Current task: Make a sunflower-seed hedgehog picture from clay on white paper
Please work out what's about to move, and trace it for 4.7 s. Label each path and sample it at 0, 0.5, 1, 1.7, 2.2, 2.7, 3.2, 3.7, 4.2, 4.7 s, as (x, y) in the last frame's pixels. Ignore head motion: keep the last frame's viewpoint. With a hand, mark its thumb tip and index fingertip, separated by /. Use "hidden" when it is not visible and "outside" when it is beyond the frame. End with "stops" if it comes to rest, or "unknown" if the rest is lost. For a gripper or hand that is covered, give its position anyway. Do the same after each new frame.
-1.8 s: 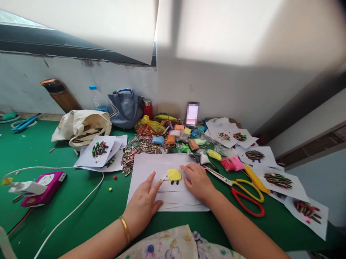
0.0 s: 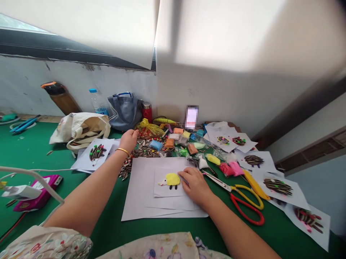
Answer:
handful of sunflower seeds: hidden (145, 157) (144, 160) (140, 160) (141, 161) (148, 165) (151, 167) (152, 171) stops
left hand: (139, 131)/(136, 137) (143, 148)/(145, 151) (146, 153)/(146, 154) (142, 153)/(140, 155) (143, 152)/(142, 154) (153, 156)/(154, 159) (157, 160)/(157, 162) (161, 163)/(158, 166) (161, 163)/(158, 166) (162, 165)/(163, 164)
right hand: (184, 181)/(178, 174) (184, 181)/(178, 176) (189, 180)/(179, 176) (187, 179)/(179, 177) (187, 179)/(179, 177) (180, 172)/(174, 169) (159, 159)/(158, 161) (163, 162)/(164, 163) (178, 158)/(173, 156) (169, 168)/(168, 168)

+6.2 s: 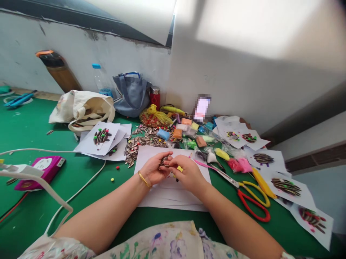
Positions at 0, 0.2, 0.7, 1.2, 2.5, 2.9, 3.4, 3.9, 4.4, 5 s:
handful of sunflower seeds: (164, 162) (165, 162) (168, 168) (163, 162) (160, 157) (161, 156) (168, 165) (169, 170) (162, 159) (162, 159)
single striped sunflower seed: hidden hidden (178, 161) (178, 166) hidden (176, 173) stops
single striped sunflower seed: hidden hidden hidden hidden hidden hidden hidden (179, 160) (178, 165) (176, 170)
left hand: (170, 154)/(171, 153) (171, 154)/(172, 154) (179, 159)/(175, 163) (173, 153)/(171, 156) (167, 148)/(165, 151) (166, 147)/(166, 150) (177, 157)/(176, 159) (181, 159)/(177, 164) (171, 152)/(170, 152) (169, 151)/(168, 151)
right hand: (170, 168)/(169, 169) (173, 166)/(173, 169) (180, 163)/(179, 159) (183, 167)/(181, 169) (180, 170)/(180, 173) (184, 168)/(180, 166) (178, 164)/(175, 162) (180, 161)/(177, 159) (181, 165)/(179, 166) (180, 168)/(175, 169)

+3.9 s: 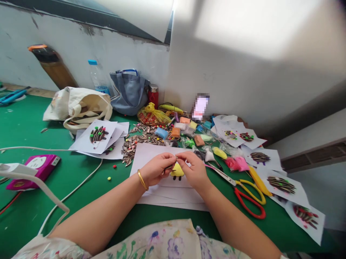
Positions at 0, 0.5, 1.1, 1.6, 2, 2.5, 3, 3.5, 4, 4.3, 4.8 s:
handful of sunflower seeds: (167, 169) (160, 158) (159, 158) (159, 158) (160, 158) (160, 157) (168, 167) (159, 157) (159, 157) (162, 168) hidden
single striped sunflower seed: (177, 159) (176, 164) (173, 169) (174, 169) (174, 169) (174, 169) (174, 169) (174, 169) (174, 169) (174, 169) hidden
left hand: (179, 158)/(175, 162) (168, 151)/(167, 150) (167, 149)/(166, 150) (167, 150)/(166, 150) (167, 149)/(166, 150) (164, 147)/(168, 151) (175, 154)/(177, 163) (165, 149)/(168, 149) (164, 149)/(167, 149) (174, 156)/(172, 159) (174, 158)/(173, 161)
right hand: (178, 160)/(175, 158) (179, 164)/(176, 165) (177, 167)/(172, 168) (178, 168)/(172, 169) (177, 169)/(172, 170) (182, 163)/(175, 161) (176, 163)/(172, 163) (183, 161)/(179, 159) (181, 163)/(176, 159) (181, 163)/(179, 161) (180, 161)/(178, 162)

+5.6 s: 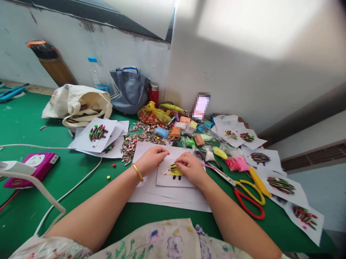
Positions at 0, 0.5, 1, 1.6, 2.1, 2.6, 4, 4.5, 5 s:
left hand: (170, 154)/(169, 156) (164, 167)/(171, 166) (164, 170)/(171, 168) (166, 171)/(172, 169) (166, 171)/(169, 171) (165, 170)/(171, 169) (180, 159)/(176, 167) (175, 157)/(175, 163) (165, 162)/(171, 162)
right hand: (177, 163)/(174, 164) (177, 164)/(174, 165) (177, 165)/(173, 165) (177, 164)/(173, 166) (177, 165)/(173, 166) (177, 165)/(173, 166) (180, 159)/(177, 164) (180, 159)/(174, 156) (179, 162)/(174, 162)

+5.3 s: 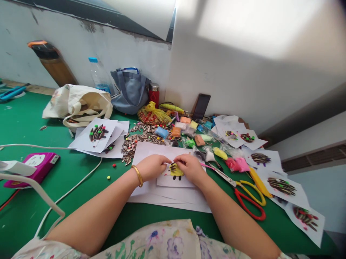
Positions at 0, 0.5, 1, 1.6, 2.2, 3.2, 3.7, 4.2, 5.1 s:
left hand: (165, 165)/(171, 163) (165, 166)/(171, 164) (165, 166)/(171, 165) (165, 169)/(171, 168) (165, 169)/(171, 167) (165, 169)/(171, 167) (165, 171)/(170, 169) (165, 171)/(168, 171) (166, 144)/(176, 158)

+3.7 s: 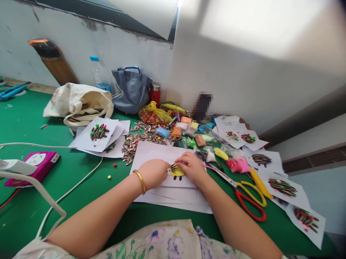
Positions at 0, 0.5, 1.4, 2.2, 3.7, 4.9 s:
handful of sunflower seeds: hidden hidden (164, 163) (167, 169) hidden hidden
left hand: (166, 171)/(170, 169) (166, 171)/(169, 171) (168, 144)/(177, 158) (177, 158)/(172, 164) (169, 164)/(173, 165) (169, 157)/(173, 157)
right hand: (177, 163)/(174, 163) (176, 163)/(173, 163) (182, 159)/(177, 158) (180, 161)/(178, 160) (179, 162)/(176, 165) (210, 123)/(208, 112)

